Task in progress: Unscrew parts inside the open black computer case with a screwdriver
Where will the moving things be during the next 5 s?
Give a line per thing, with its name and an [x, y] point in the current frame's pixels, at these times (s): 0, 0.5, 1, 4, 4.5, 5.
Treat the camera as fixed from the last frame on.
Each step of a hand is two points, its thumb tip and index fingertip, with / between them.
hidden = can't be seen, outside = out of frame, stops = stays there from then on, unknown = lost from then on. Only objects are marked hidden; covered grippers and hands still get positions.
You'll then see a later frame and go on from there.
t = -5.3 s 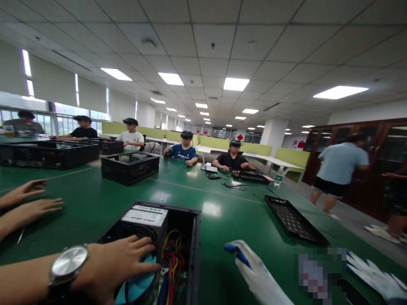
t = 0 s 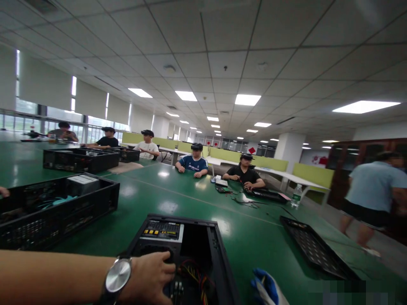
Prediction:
open black computer case with yellow-labelled power supply: [178, 267] [179, 268] [180, 269] hidden [111, 215] [111, 215]
open black computer case with blue fan: [128, 155] [128, 155] [128, 155] [191, 193] [183, 201] [177, 290]
small screwdriver: hidden hidden [188, 271] hidden hidden [258, 278]

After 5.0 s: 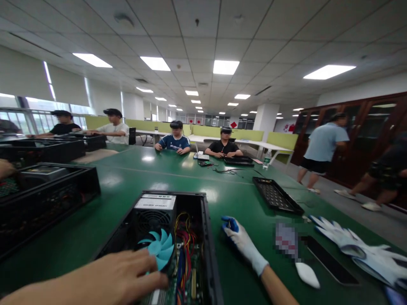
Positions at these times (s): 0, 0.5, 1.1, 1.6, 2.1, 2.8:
open black computer case with blue fan: [159, 250] [151, 264] [157, 271] [156, 270] [148, 273] [151, 274]
small screwdriver: [229, 225] [246, 241] [175, 241] [186, 226] [199, 210] hidden
left hand: outside/[162, 294] [130, 281]/[177, 260] outside/[172, 257] [119, 275]/[170, 274] [150, 262]/[183, 274] [130, 285]/[175, 245]
right hand: [223, 225]/[223, 218] [240, 240]/[239, 233] [172, 241]/[166, 232] [172, 247]/[169, 250] [195, 221]/[191, 206] outside/[236, 297]

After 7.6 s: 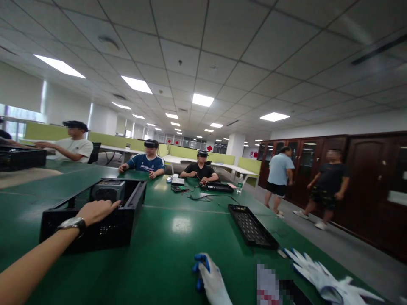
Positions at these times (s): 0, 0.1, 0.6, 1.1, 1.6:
open black computer case with red card: [99, 213] [99, 215] outside outside outside
right hand: [201, 258]/[197, 256] [201, 257]/[196, 254] outside outside/[176, 304] outside

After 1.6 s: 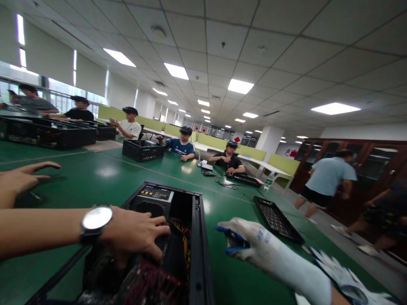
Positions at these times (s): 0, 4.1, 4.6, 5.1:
open black computer case with blue fan: [143, 150] [186, 172] [178, 197] [150, 288]
open black computer case with red card: [149, 254] hidden [60, 178] [60, 178]
small screwdriver: hidden hidden [218, 224] [237, 254]
left hand: [117, 270]/[163, 270] [187, 174]/[182, 173] unknown
right hand: [234, 253]/[218, 231] [216, 208]/[218, 204] [217, 226]/[217, 218] [234, 258]/[234, 243]

